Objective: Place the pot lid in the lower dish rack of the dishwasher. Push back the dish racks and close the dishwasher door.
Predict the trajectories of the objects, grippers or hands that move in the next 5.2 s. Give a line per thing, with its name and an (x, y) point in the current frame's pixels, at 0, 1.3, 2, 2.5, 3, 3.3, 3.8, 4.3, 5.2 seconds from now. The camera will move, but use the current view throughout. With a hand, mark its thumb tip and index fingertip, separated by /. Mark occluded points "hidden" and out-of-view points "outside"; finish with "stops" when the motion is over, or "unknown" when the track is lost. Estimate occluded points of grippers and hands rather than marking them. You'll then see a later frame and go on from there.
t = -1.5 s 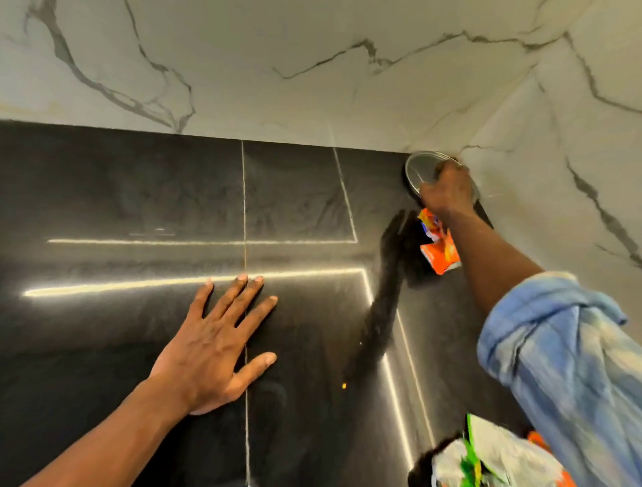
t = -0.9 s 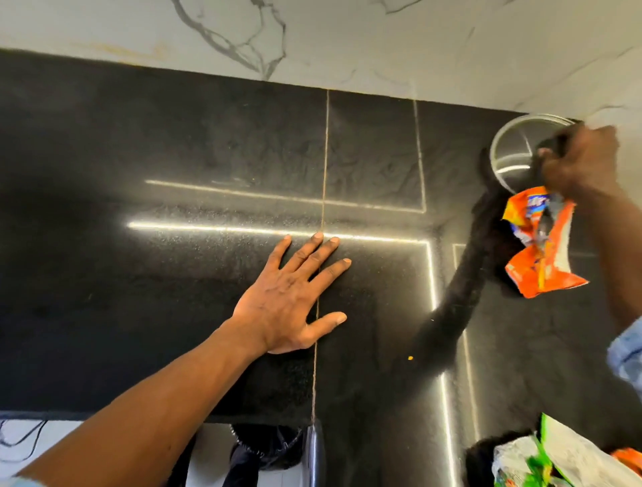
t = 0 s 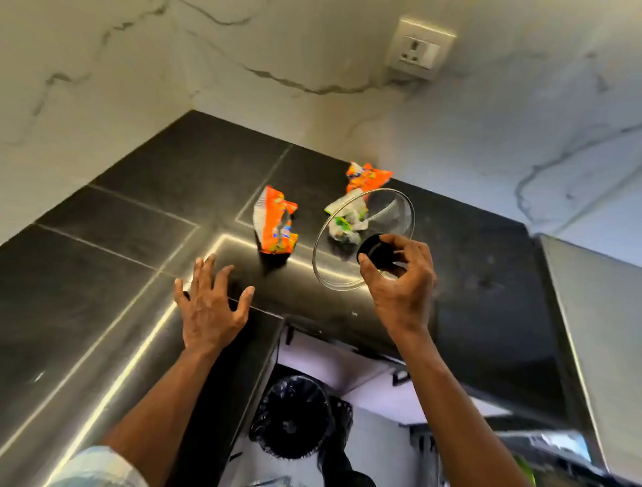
small glass pot lid with black knob: (363, 239) outside outside outside outside stops
lower wire dish rack: hidden outside outside outside outside outside outside outside (520, 425)
left hand: (250, 292)/(231, 275) outside outside outside outside outside outside outside (497, 449)/(501, 449)
right hand: (362, 260)/(381, 241) outside outside outside outside outside outside outside (556, 465)/(547, 463)

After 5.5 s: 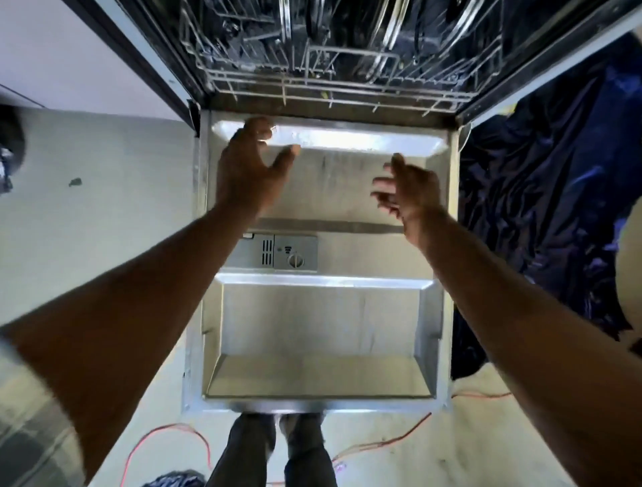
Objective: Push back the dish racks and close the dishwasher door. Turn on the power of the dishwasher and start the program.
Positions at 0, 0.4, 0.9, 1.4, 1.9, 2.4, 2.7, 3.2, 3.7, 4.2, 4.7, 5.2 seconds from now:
silver dishwasher door: (323, 256) (323, 256) (321, 291) (331, 297) (362, 253) outside outside outside outside outside outside hidden
left hand: (297, 148)/(277, 132) (286, 408)/(276, 384) (288, 391)/(296, 384) outside/(288, 476) unknown
right hand: (395, 157)/(381, 172) (374, 387)/(372, 396) (360, 392)/(357, 395) outside/(409, 473) outside unknown

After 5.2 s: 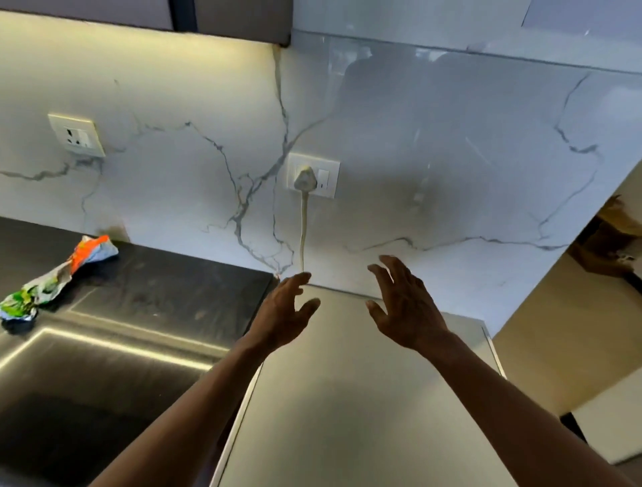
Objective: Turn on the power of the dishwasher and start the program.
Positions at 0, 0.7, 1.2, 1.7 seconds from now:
left hand: (319, 301)/(310, 273) (330, 227)/(315, 195) (327, 230)/(318, 191) (310, 300)/(306, 267)
right hand: (369, 302)/(374, 267) (364, 208)/(367, 165) (361, 210)/(366, 164) (357, 307)/(369, 263)

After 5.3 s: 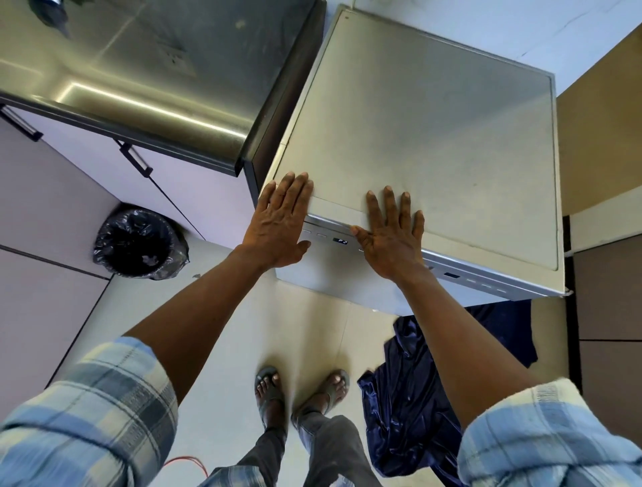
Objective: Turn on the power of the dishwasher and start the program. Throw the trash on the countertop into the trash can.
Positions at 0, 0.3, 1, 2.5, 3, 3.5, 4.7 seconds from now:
large orange snack wrapper: outside outside outside outside outside (123, 11) outside
left hand: (308, 243)/(305, 183) (308, 233)/(305, 174) (96, 170)/(88, 148) outside outside outside outside
right hand: (357, 226)/(374, 194) (357, 224)/(374, 192) (175, 152)/(180, 125) outside outside (89, 3)/(109, 12) outside

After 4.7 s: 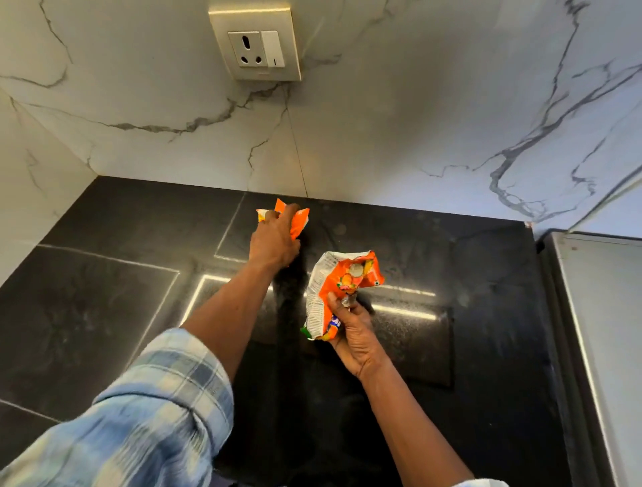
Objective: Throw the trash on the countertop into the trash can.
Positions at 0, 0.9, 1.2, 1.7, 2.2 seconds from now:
large orange snack wrapper: (343, 286) outside outside outside outside
white snack wrapper with green edge: hidden (223, 439) outside outside (298, 464)
crumpled orange snack wrapper: (286, 218) outside outside outside (300, 457)
left hand: (300, 243)/(295, 209) outside/(209, 469) outside outside outside
right hand: (326, 300)/(323, 289) outside/(227, 486) outside outside outside/(296, 467)

